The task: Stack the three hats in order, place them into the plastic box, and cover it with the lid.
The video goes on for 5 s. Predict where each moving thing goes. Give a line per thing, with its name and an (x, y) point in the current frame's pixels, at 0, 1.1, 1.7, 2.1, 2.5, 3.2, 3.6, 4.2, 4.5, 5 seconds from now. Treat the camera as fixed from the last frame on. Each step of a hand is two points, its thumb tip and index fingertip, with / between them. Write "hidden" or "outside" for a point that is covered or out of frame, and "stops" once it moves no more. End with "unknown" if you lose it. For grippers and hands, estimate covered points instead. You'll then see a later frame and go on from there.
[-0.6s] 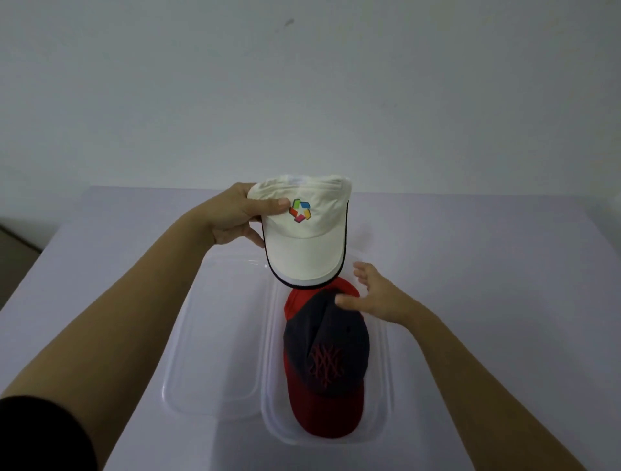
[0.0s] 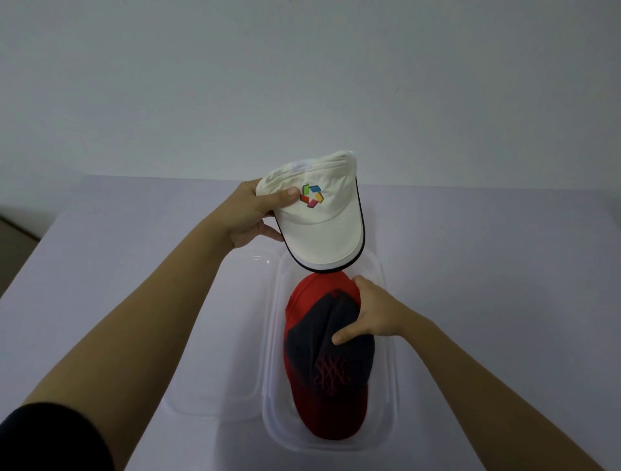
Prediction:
white cap with colorful logo: (317, 211) (340, 272) (347, 275) (338, 272) (333, 270) (338, 272) stops
red cap: (318, 288) (317, 316) (327, 303) (327, 303) (327, 303) (332, 301) (329, 293) (332, 288) stops
navy cap with red brim: (329, 361) (326, 382) (333, 376) stops
left hand: (298, 195)/(302, 189) (326, 265)/(331, 260) (332, 283)/(335, 282) (317, 276)/(296, 279) (309, 270)/(298, 265) (313, 291)/(314, 284) (304, 287)/(297, 290) (298, 337)/(297, 343) (301, 335)/(298, 332) (201, 338)/(164, 348)
right hand: (332, 344)/(343, 296) (334, 386)/(349, 316) (376, 296)/(375, 275) (360, 282)/(367, 270) (359, 274)/(370, 266) (373, 300)/(376, 308) (359, 288)/(368, 294) (367, 338)/(377, 351) (364, 340)/(371, 334) (387, 357)/(391, 336)

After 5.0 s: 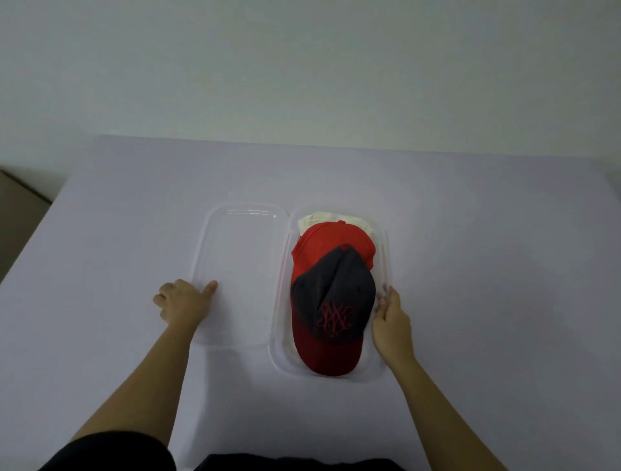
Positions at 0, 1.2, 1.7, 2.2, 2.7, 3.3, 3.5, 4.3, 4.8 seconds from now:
clear plastic lid: (239, 276) (335, 294) (333, 289) stops
left hand: (212, 282)/(178, 291) (297, 269)/(286, 243) (295, 268)/(284, 244) (296, 270)/(288, 246) (301, 270)/(289, 245) (309, 260)/(298, 242) (347, 220)/(343, 195) (351, 220)/(349, 197) (290, 301)/(272, 283)
right hand: (382, 299)/(387, 283) (376, 288)/(398, 269) (372, 282)/(393, 265) (375, 282)/(393, 263) (362, 280)/(389, 256) (372, 276)/(389, 253) (373, 276)/(389, 253) (373, 275)/(392, 252) (381, 313)/(397, 297)

